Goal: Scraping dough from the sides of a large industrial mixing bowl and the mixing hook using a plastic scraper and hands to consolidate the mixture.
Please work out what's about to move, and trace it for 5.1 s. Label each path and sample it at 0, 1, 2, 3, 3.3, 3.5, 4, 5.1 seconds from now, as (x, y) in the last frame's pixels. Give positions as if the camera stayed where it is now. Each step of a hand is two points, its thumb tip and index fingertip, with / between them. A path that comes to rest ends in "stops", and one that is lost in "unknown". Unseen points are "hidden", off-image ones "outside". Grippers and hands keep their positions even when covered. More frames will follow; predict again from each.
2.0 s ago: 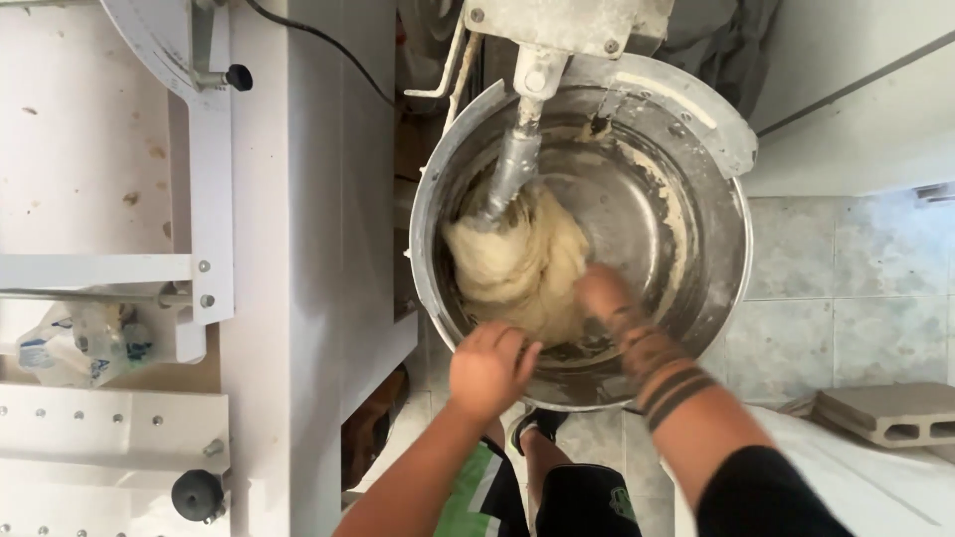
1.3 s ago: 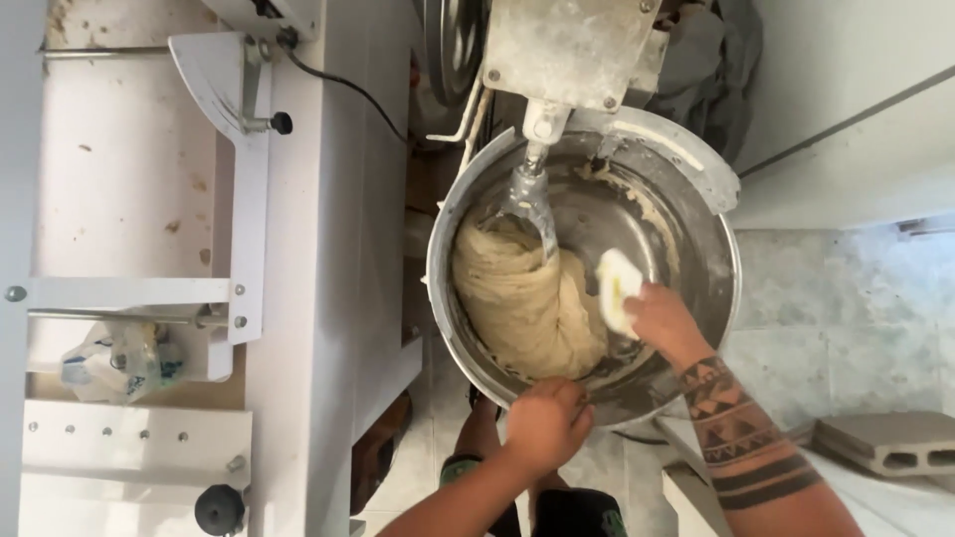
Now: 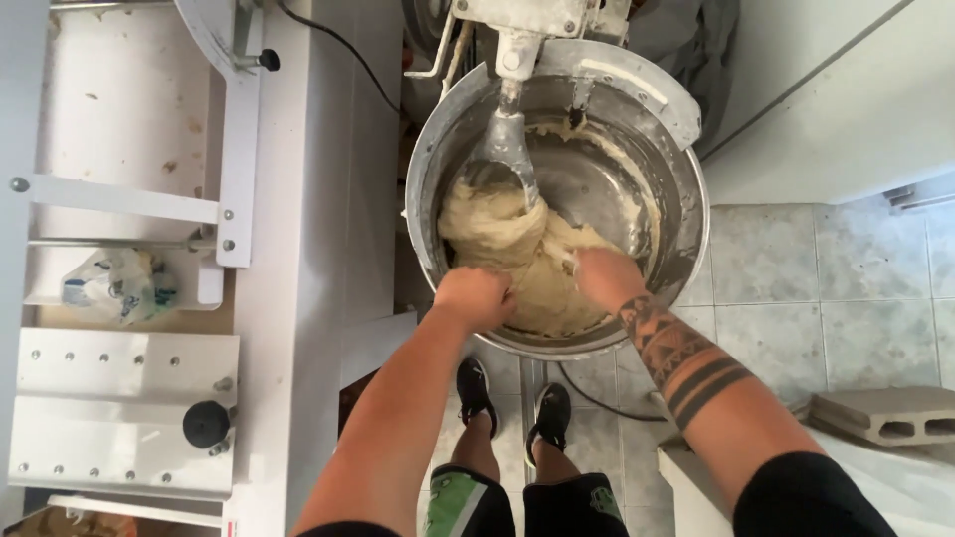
white plastic dough scraper: (570, 264) hidden (576, 251) (543, 256) (532, 258) (613, 189) hidden (557, 280)
mass of pale dough: (525, 257) (535, 256) (539, 253) (537, 261) (543, 237) (544, 245) (544, 257) (540, 250)
left hand: (515, 300)/(498, 301) (558, 314)/(547, 318) (551, 296)/(539, 304) (538, 303)/(525, 314) (546, 314)/(537, 316) (530, 290)/(515, 295) (523, 315)/(509, 317) (531, 322)/(513, 324)
right hand: (575, 272)/(581, 272) (590, 236)/(600, 243) (579, 269)/(589, 274) (574, 296)/(577, 296) (540, 271)/(548, 274) (613, 211)/(626, 220) (565, 287)/(574, 287) (548, 298)/(559, 307)

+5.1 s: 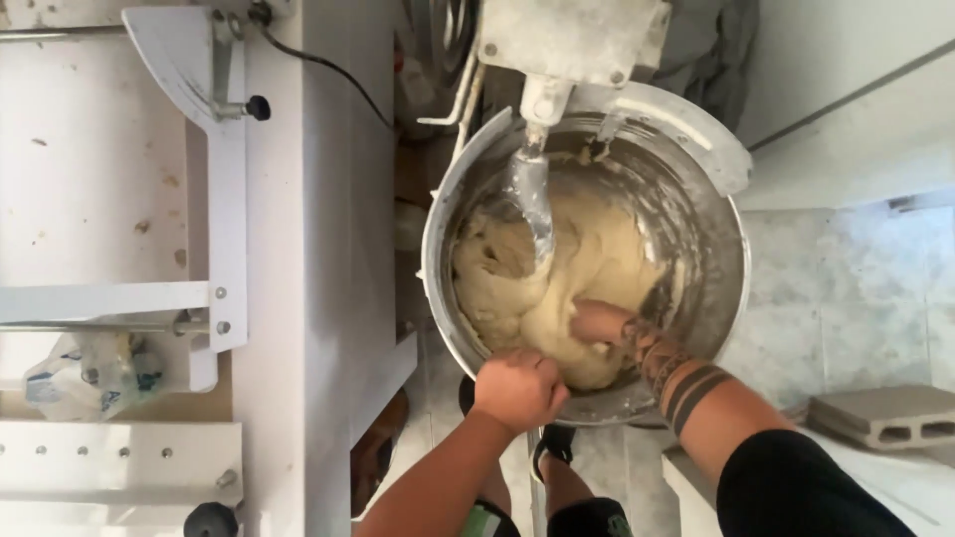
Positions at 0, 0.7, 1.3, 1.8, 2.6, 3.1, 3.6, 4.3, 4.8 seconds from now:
white plastic dough scraper: (571, 309) (633, 316) (575, 324) (540, 329) (604, 236) (621, 247) (552, 340) (595, 306) (628, 281)
mass of pale dough: (555, 280) (558, 276) (562, 275) (566, 263) (566, 267) (563, 274) (567, 270) (562, 281) (556, 274)
left hand: (561, 382)/(541, 384) (571, 364)/(560, 370) (560, 372)/(552, 373) (583, 385)/(581, 395) (568, 373)/(554, 382) (604, 395)/(591, 394) (550, 382)/(538, 387) (566, 385)/(555, 389) (585, 378)/(575, 393)
right hand: (562, 329)/(574, 336) (623, 310)/(633, 278) (601, 341)/(609, 326) (552, 328)/(552, 314) (608, 245)/(612, 250) (637, 256)/(640, 254) (566, 345)/(571, 346) (625, 292)/(629, 292) (625, 273)/(629, 284)

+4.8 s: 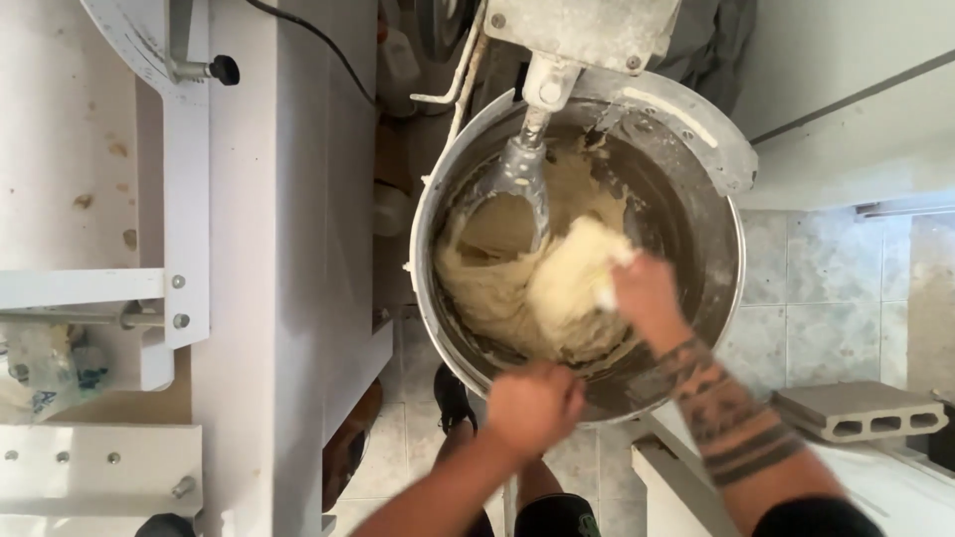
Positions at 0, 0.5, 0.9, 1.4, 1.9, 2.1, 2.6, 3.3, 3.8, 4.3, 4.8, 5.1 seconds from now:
white plastic dough scraper: (613, 277) (570, 297) (535, 313) (621, 294) (552, 272) (546, 252) (543, 248) (609, 280) (552, 217) (617, 285) (637, 322) (612, 356)
mass of pale dough: (540, 268) (531, 283) (523, 272) (522, 290) (529, 272) (527, 277) (529, 282) (545, 282) (538, 274) (564, 274) stops
left hand: (571, 379)/(560, 394) (528, 381)/(508, 379) (550, 392)/(532, 391) (593, 397)/(572, 396) (528, 362)/(508, 362) (536, 372)/(516, 371) (563, 388)/(550, 386) (549, 377)/(532, 374) (551, 383)/(536, 384) (590, 394)/(573, 388) (566, 357)/(564, 347) (558, 385)/(566, 393)
right hand: (610, 270)/(614, 281) (594, 304)/(602, 301) (532, 308)/(531, 314) (624, 291)/(624, 287) (558, 285)/(560, 285) (544, 261)/(551, 261) (546, 273)/(553, 271) (616, 290)/(612, 285) (550, 246)/(553, 256) (616, 300)/(616, 285) (656, 340)/(657, 307) (649, 378)/(639, 347)

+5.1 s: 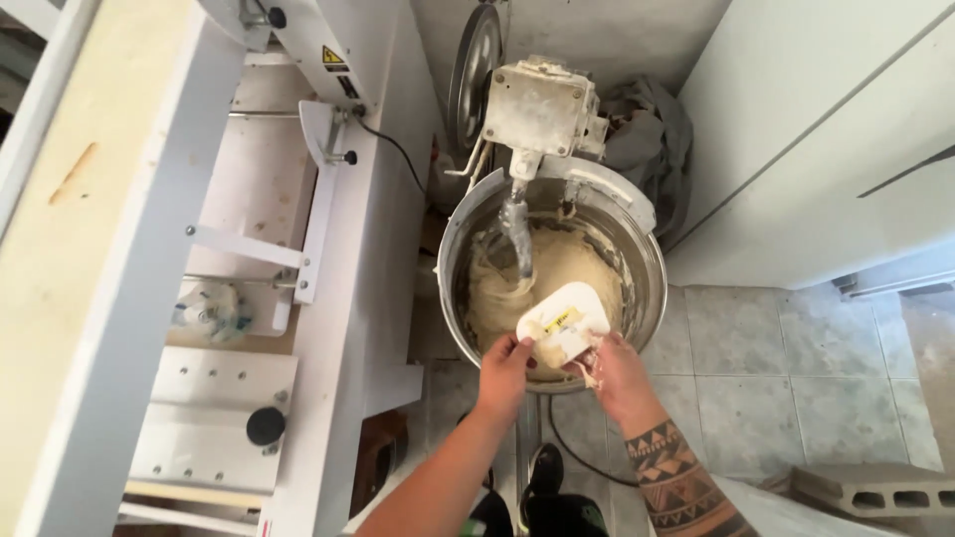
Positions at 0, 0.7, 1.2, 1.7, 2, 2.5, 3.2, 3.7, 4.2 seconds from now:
white plastic dough scraper: (563, 324) (499, 321) (527, 281) (561, 272) (608, 285) (574, 262) (558, 270) (518, 271) (559, 255)
left hand: (525, 340)/(532, 348) (474, 302)/(479, 309) (516, 288)/(517, 290) (557, 306)/(556, 305) (581, 310)/(598, 286) (558, 289)/(559, 274) (549, 284)/(550, 300) (514, 286)/(511, 305) (549, 272)/(549, 289)
right hand: (588, 338)/(586, 325) (615, 292)/(583, 288) (562, 279)/(550, 284) (655, 215)/(595, 205) (662, 202)/(593, 191) (670, 190)/(587, 185) (648, 217)/(601, 184) (669, 238)/(607, 192) (586, 259)/(570, 261)

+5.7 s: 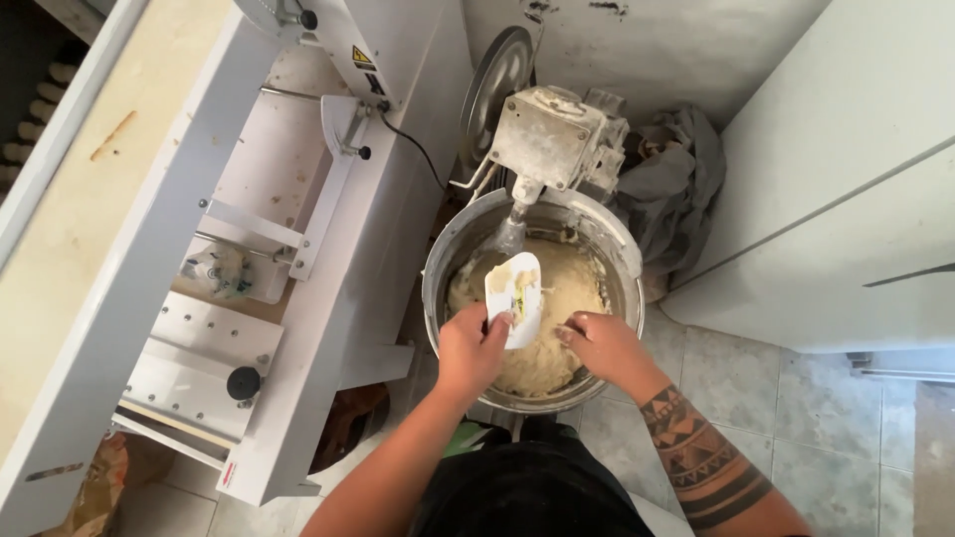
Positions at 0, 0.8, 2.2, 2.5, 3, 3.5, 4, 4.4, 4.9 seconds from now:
white plastic dough scraper: (513, 300) (504, 317) (483, 307) (466, 323) (461, 336) (460, 345) (464, 360) stops
left hand: (500, 319)/(494, 335) (494, 326)/(494, 340) (472, 311)/(476, 316) (454, 326)/(460, 331) (448, 341)/(454, 341) (446, 349)/(450, 348) (450, 364)/(460, 364) stops
right hand: (556, 331)/(560, 333) (560, 314)/(565, 304) (559, 304)/(563, 293) (588, 268)/(599, 268) (569, 261)/(581, 247) (608, 232)/(609, 220) (540, 338)/(563, 327) (544, 327)/(561, 316) (558, 328)/(575, 309)

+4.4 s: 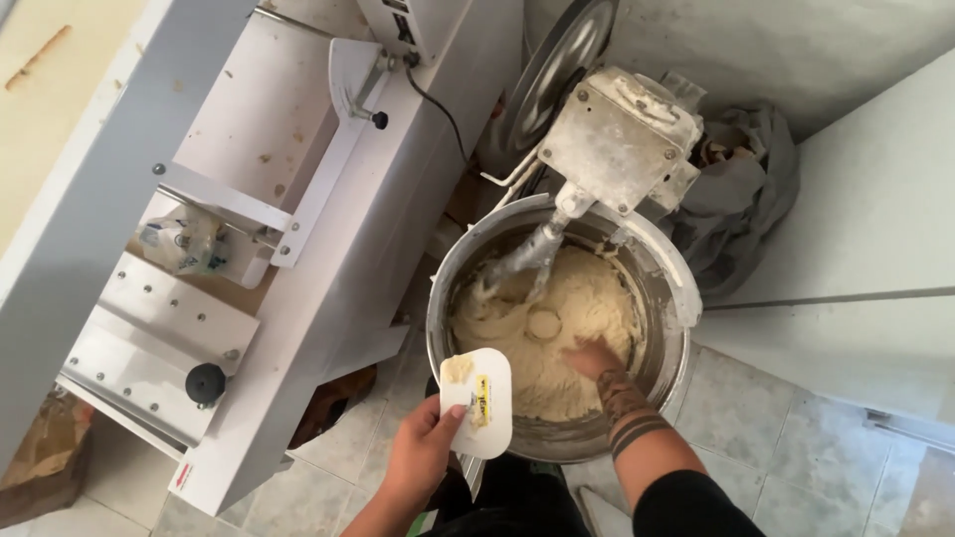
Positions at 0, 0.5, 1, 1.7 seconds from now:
white plastic dough scraper: (476, 403) (471, 403) (474, 389) (500, 385)
left hand: (458, 408)/(469, 407) (454, 408)/(466, 406) (458, 398)/(467, 395) (475, 392)/(489, 388)
right hand: (562, 351)/(581, 337) (576, 352)/(598, 331) (543, 368)/(568, 345) (529, 385)/(514, 375)

